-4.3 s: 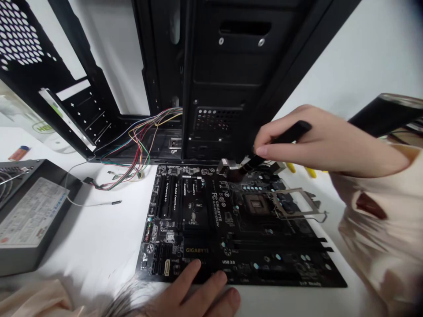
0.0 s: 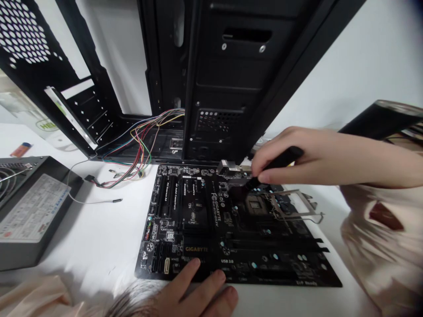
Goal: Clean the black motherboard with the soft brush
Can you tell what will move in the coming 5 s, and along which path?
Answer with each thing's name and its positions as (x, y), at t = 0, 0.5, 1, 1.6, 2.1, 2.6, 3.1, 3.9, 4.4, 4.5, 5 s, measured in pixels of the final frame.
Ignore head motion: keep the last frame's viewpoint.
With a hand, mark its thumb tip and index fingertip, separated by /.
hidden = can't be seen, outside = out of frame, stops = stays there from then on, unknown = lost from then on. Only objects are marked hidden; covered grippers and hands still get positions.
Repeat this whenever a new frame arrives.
black-handled soft brush: (268, 172) (262, 167) (265, 167) (264, 168) (263, 168) (265, 172) (251, 194) (249, 188) (247, 179) (256, 194) (241, 174)
left hand: outside/(232, 300) (216, 315)/(231, 297) (216, 316)/(232, 300) (216, 316)/(229, 300) (217, 316)/(229, 299) outside/(232, 298) outside/(224, 299) outside/(224, 297) outside/(226, 298) outside/(226, 299) outside/(229, 300)

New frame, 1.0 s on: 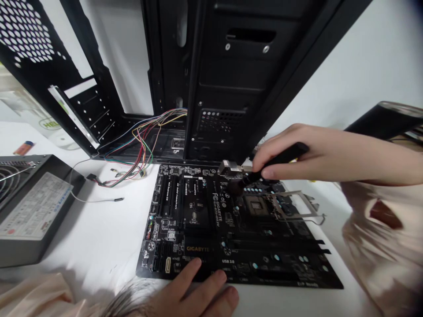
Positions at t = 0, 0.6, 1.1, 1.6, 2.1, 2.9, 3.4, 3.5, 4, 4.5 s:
black-handled soft brush: (268, 167) (266, 168) (265, 168) (267, 171) (254, 194) (252, 188) (250, 179) (259, 194) (244, 173) (233, 182)
left hand: (217, 316)/(233, 300) (217, 316)/(230, 299) (218, 316)/(230, 299) outside/(233, 298) outside/(225, 299) outside/(225, 297) outside/(227, 298) outside/(227, 299) outside/(230, 300) outside/(229, 299)

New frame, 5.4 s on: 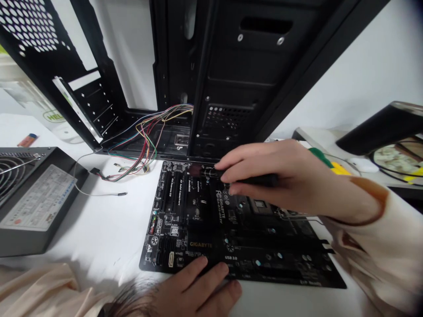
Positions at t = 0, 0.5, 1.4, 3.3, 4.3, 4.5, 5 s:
black-handled soft brush: (234, 177) (233, 173) (204, 184) hidden (167, 248) (168, 221) (162, 251)
left hand: outside/(232, 297) outside/(232, 297) outside/(233, 296) outside outside stops
right hand: (228, 186)/(225, 186) (223, 180)/(220, 183) (207, 193)/(201, 195) unknown

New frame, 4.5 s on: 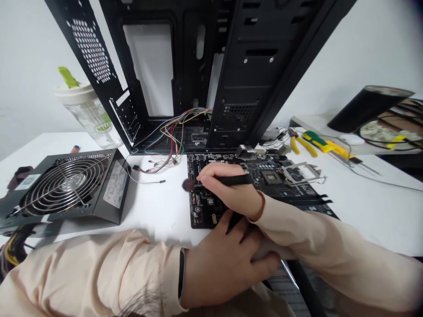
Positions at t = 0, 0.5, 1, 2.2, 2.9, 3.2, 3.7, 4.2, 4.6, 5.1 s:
black-handled soft brush: (217, 181) (219, 198) (215, 190) (228, 198) (233, 189) (237, 186) (237, 190) (246, 187) (257, 185) (222, 181)
right hand: (203, 178)/(204, 192) (200, 186)/(203, 203) (200, 187)/(202, 201) (205, 192)/(214, 212) (210, 184)/(217, 205) (213, 178)/(227, 200) (214, 181)/(227, 202) (221, 175)/(228, 196) (247, 172)/(232, 193) (214, 179)/(208, 179)

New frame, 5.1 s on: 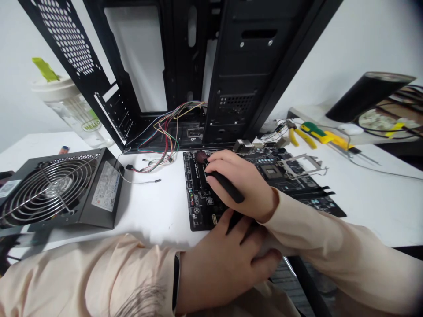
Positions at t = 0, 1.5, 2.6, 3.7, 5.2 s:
black-handled soft brush: (219, 178) (215, 189) (213, 187) (223, 139) (178, 150)
right hand: (210, 176)/(204, 177) (204, 193)/(199, 193) (200, 188)/(198, 191) (197, 153)/(200, 155) (171, 157)/(174, 157)

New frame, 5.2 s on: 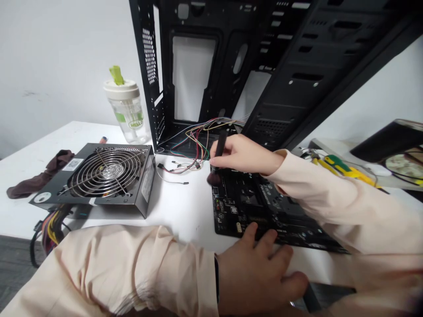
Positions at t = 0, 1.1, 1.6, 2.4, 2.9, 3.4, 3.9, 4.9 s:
black-handled soft brush: (218, 158) (218, 159) (217, 158) (214, 161) (215, 152) (221, 157) (222, 165) (238, 166)
right hand: (210, 163)/(212, 164) (214, 162)/(216, 164) (213, 160)/(213, 161) (211, 162)/(214, 166) (211, 154)/(212, 155) (213, 163)/(214, 166) (214, 169)/(215, 172) (226, 171)/(230, 170)

